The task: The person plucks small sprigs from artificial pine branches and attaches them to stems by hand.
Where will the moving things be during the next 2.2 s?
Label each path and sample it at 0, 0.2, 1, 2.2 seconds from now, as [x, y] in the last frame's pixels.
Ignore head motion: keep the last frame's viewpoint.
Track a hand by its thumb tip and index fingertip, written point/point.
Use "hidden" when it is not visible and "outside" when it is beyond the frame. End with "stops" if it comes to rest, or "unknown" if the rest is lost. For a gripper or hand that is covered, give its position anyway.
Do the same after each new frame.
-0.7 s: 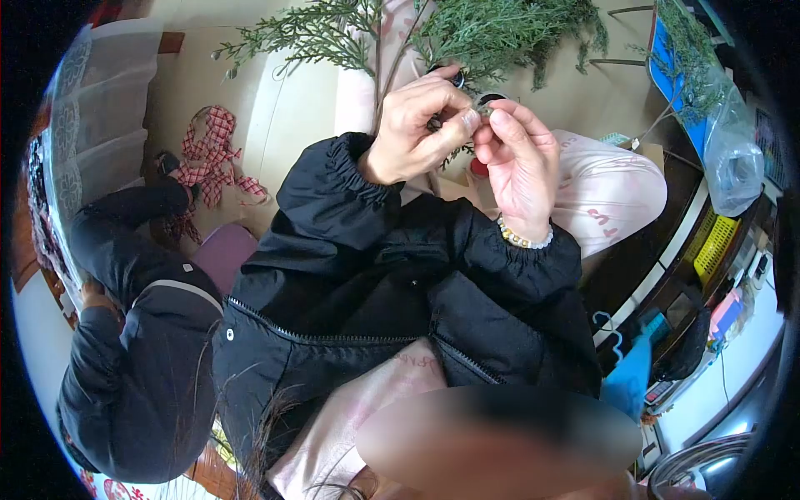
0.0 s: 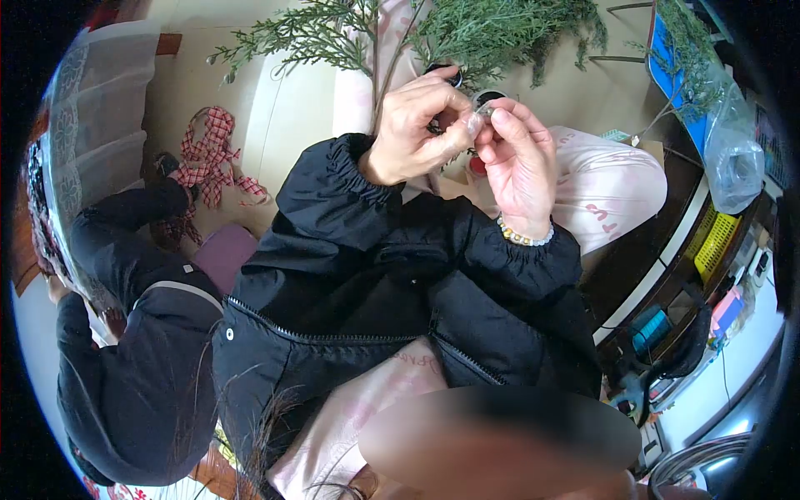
left hand: [472, 118]/[463, 118] [471, 116]/[464, 116] [466, 112]/[461, 111] [487, 113]/[488, 110]

